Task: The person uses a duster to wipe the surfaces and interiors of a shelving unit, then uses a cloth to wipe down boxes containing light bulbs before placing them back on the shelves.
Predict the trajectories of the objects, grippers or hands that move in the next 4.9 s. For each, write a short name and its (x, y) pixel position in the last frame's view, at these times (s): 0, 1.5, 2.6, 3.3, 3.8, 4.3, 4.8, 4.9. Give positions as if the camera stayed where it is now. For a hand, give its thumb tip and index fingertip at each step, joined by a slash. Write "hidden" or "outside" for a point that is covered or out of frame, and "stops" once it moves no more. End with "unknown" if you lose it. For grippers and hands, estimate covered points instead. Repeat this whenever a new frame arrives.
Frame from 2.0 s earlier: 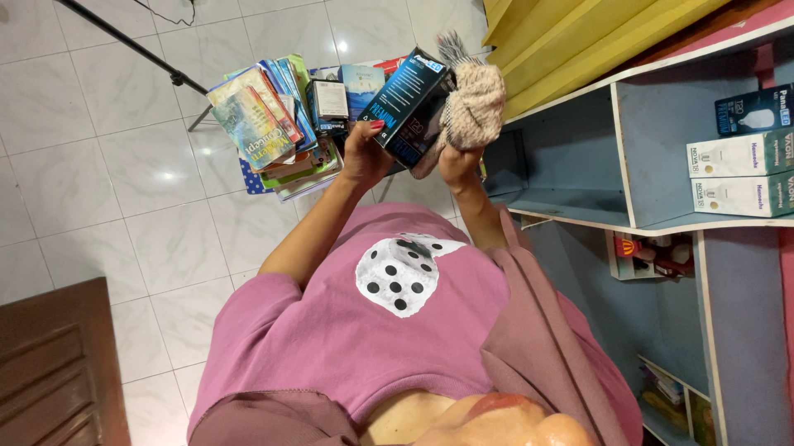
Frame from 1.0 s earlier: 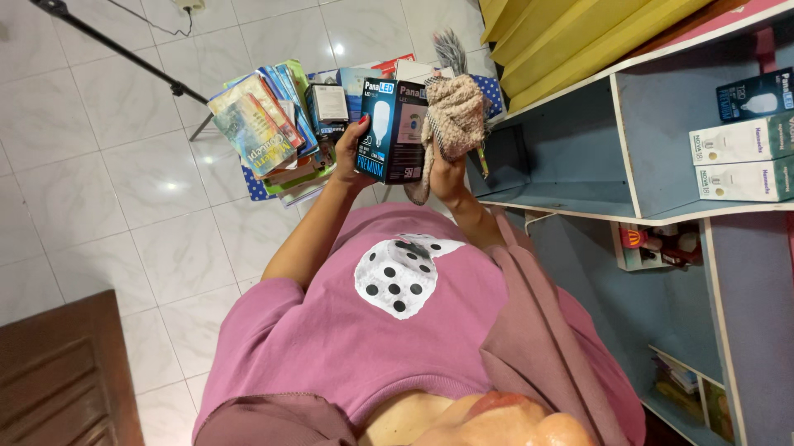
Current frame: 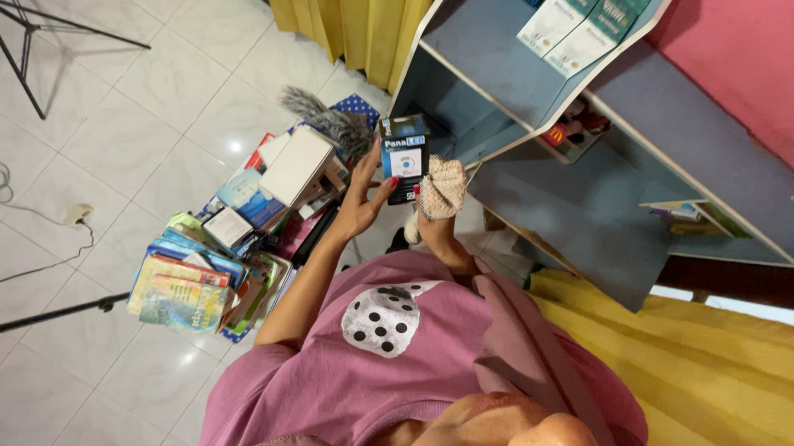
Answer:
black and blue PanaLED bulb box: (404, 157) outside outside outside outside outside stops
beige knitted cloth: (442, 190) (493, 10) (509, 17) (504, 29) (490, 79) (419, 151) (335, 196) (325, 197)
left hand: (393, 180)/(376, 138) (481, 19)/outside outside (497, 37)/outside (446, 104)/(429, 66) (343, 183)/(305, 167) (285, 233)/(235, 218) (280, 240)/(227, 226)
right hand: (418, 188)/(427, 173) (483, 14)/outside (511, 24)/(519, 5) (510, 33)/(525, 17) (480, 86)/(504, 59) (421, 150)/(425, 130) (339, 185)/(333, 181) (329, 187)/(325, 184)

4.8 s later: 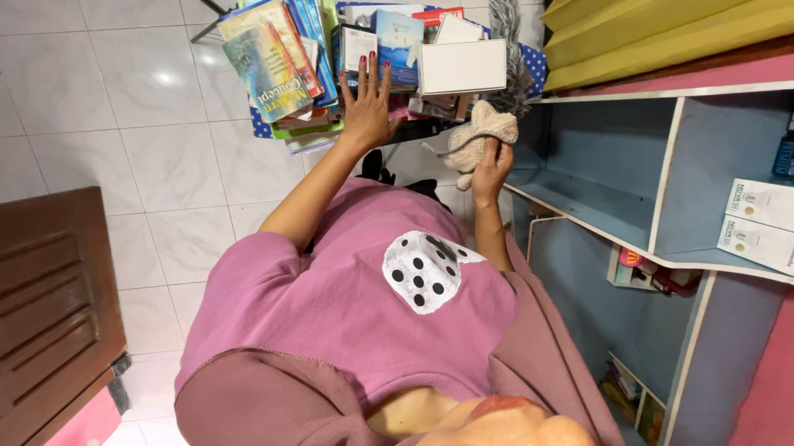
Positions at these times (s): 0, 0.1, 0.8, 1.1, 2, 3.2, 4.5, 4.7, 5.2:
beige knitted cloth: (478, 138) (471, 130) (494, 98) (505, 96) (448, 68) (674, 114) (681, 287) (622, 282) (652, 324)
white phone box: (463, 67) (463, 67) (463, 67) (469, 72) hidden (534, 131) (619, 232) (639, 233) (586, 287)
left hand: (404, 117)/(385, 60) (393, 117)/(371, 58) (444, 108)/(431, 34) (445, 101)/(445, 42) (445, 109)/(439, 44) (517, 145)/(537, 131) (617, 266)/(644, 237) (638, 284)/(665, 245) (606, 318)/(648, 297)
right hand: (492, 134)/(490, 125) (484, 128)/(482, 120) (510, 94)/(510, 85) (515, 87)/(518, 80) (435, 107)/(436, 85) (620, 158)/(661, 135) (672, 298)/(708, 296) (596, 303)/(627, 297) (701, 342)/(707, 312)

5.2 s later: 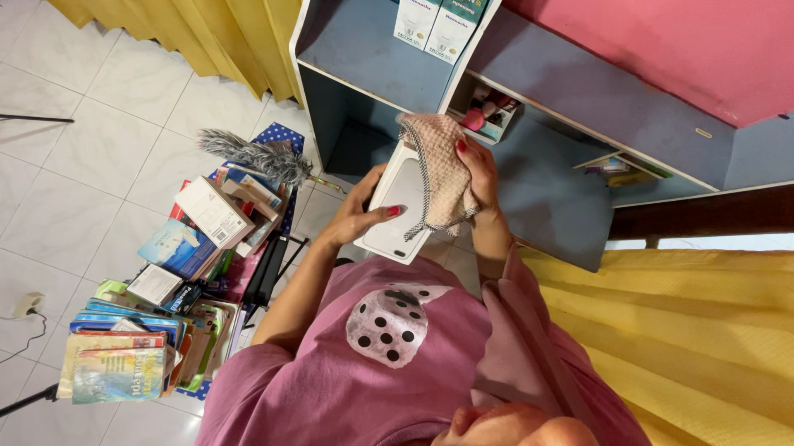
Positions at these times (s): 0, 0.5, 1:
beige knitted cloth: (439, 171) (382, 199) (366, 166)
white phone box: (401, 204) (334, 128) (341, 107)
left hand: (396, 216)/(401, 169) (318, 146)/(318, 123) (330, 116)/(319, 82)
right hand: (464, 140)/(447, 120) (395, 193)/(400, 169) (353, 167)/(377, 128)

